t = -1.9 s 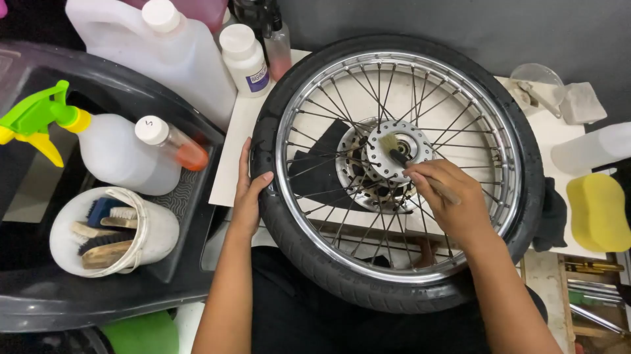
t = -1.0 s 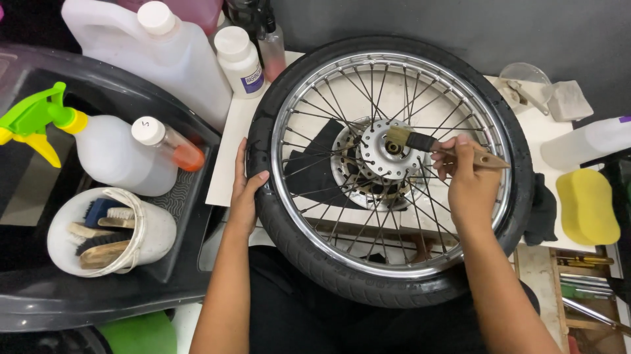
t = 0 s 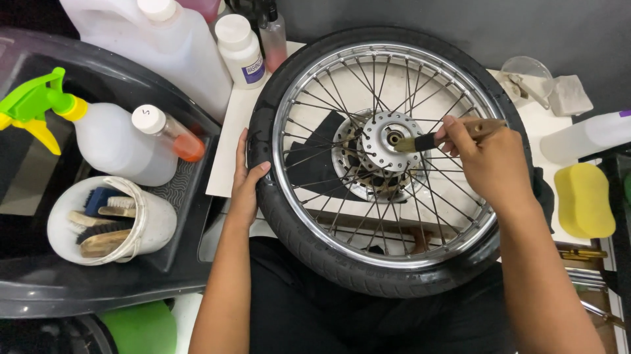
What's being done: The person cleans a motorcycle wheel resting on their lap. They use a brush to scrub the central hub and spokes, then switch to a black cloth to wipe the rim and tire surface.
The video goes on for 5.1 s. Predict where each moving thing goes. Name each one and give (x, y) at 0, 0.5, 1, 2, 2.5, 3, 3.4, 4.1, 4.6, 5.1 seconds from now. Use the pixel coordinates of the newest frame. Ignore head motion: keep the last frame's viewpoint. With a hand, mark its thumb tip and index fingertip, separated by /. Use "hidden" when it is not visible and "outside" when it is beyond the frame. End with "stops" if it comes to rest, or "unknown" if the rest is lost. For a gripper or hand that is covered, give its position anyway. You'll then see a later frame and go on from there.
wooden-handled paintbrush: (448, 136) (442, 141) (446, 138) (433, 152) (447, 141) (410, 158) (436, 161) (446, 141) (449, 163) (420, 147)
right hand: (448, 116)/(436, 141) (453, 125)/(435, 140) (459, 117)/(440, 140) (421, 151)/(427, 147) (448, 129)/(438, 135) (400, 161)/(399, 154) (435, 167)/(427, 159) (459, 130)/(443, 137) (453, 148)/(441, 157) (412, 146)/(413, 144)

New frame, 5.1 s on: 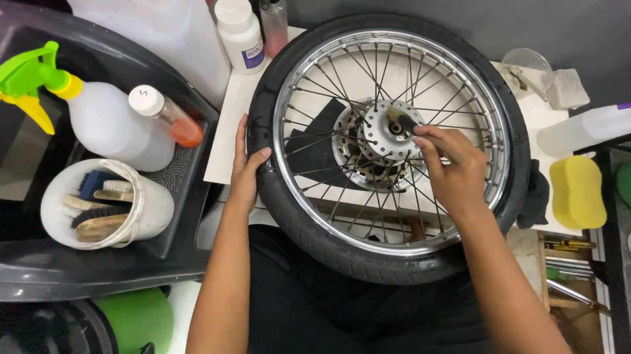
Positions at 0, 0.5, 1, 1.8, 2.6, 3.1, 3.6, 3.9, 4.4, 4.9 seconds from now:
wooden-handled paintbrush: (424, 135) (420, 152) (449, 129) (434, 148) (439, 150) (546, 113) (548, 85) (530, 92) (523, 88) (523, 88)
black wiping cloth: (535, 196) (535, 196) (535, 196) (535, 196) (535, 196) (535, 196) (535, 196) (535, 196) (535, 186) (543, 173)
left hand: (266, 147)/(241, 116) (266, 147)/(242, 115) (267, 148)/(244, 114) (265, 147)/(241, 116) (265, 147)/(241, 117) (284, 147)/(263, 114) (286, 151)/(262, 114) (280, 150)/(258, 114) (274, 152)/(253, 117) (273, 153)/(253, 119)
right hand: (416, 133)/(416, 132) (420, 155)/(417, 152) (452, 128)/(444, 126) (426, 142)/(426, 143) (442, 149)/(435, 145) (555, 115)/(555, 106) (550, 86)/(554, 90) (531, 103)/(552, 104) (535, 177)/(544, 169) (541, 178)/(555, 169)

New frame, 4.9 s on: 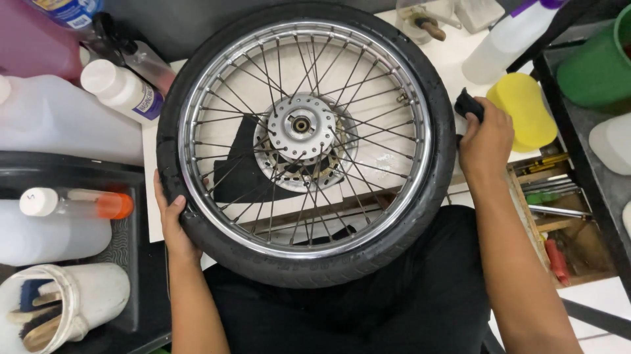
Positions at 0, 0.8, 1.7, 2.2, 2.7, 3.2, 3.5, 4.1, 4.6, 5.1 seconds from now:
black wiping cloth: (469, 108) (369, 45) (374, 54) (391, 75) (399, 102) (401, 137) (397, 164) (389, 195) (384, 213) (362, 236)
right hand: (469, 114)/(478, 100) (375, 52)/(370, 41) (384, 65)/(380, 57) (401, 85)/(396, 76) (424, 102)/(423, 104) (420, 129)/(423, 128) (421, 160)/(421, 157) (392, 200)/(392, 194) (377, 217)/(374, 211) (355, 243)/(351, 234)

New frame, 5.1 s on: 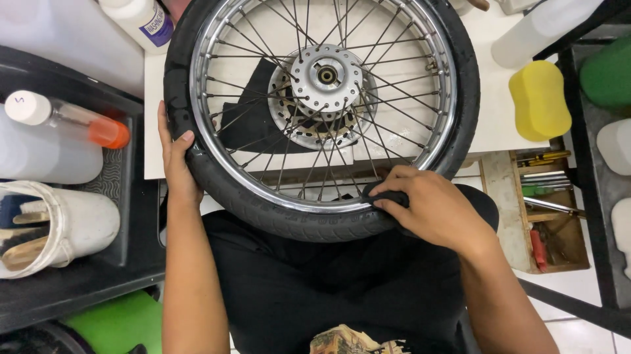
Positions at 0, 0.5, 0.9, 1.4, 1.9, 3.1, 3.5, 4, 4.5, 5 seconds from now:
black wiping cloth: (387, 197) (364, 204) (339, 207) (341, 205) (440, 30) (440, 29) (446, 40) (451, 56) (455, 69) (455, 67)
right hand: (378, 203)/(373, 195) (355, 209)/(350, 200) (338, 216)/(327, 203) (343, 216)/(331, 205) (435, 32)/(436, 14) (444, 35)/(445, 23) (451, 49)/(450, 38) (458, 64)/(456, 54) (458, 78)/(460, 71) (462, 75)/(458, 65)

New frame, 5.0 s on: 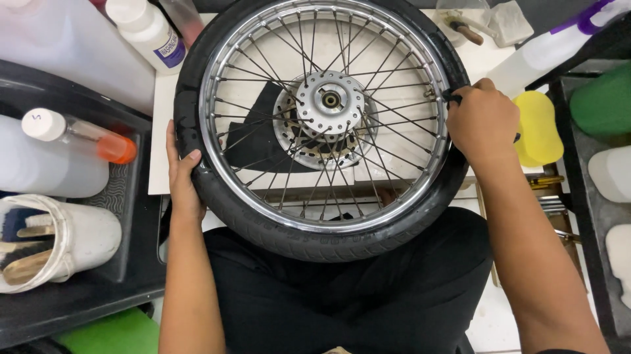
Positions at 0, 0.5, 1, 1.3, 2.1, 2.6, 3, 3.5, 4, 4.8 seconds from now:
black wiping cloth: (453, 96) (437, 59) (436, 62) (445, 78) (452, 114) (452, 125) (452, 138) (446, 164) (441, 179) (450, 148)
right hand: (459, 104)/(455, 94) (438, 65)/(440, 54) (444, 73)/(439, 62) (460, 94)/(449, 76) (457, 123)/(454, 114) (458, 133)/(454, 123) (455, 145)/(455, 134) (452, 170)/(448, 160) (443, 186)/(438, 176) (449, 156)/(449, 145)

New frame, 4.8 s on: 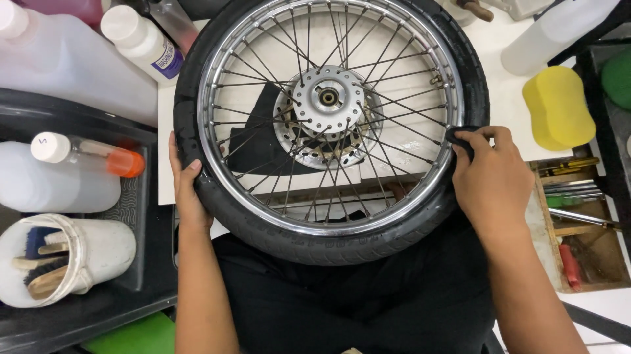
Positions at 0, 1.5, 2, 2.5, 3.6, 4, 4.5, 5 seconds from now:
black wiping cloth: (460, 139) (431, 192) (380, 223) (348, 235) (327, 63) (331, 63) (354, 81) (329, 62)
right hand: (460, 148)/(460, 136) (430, 200)/(429, 187) (385, 237)/(380, 219) (351, 253)/(346, 233) (334, 65)/(325, 67) (348, 71)/(331, 73) (366, 85)/(366, 92) (336, 68)/(327, 64)

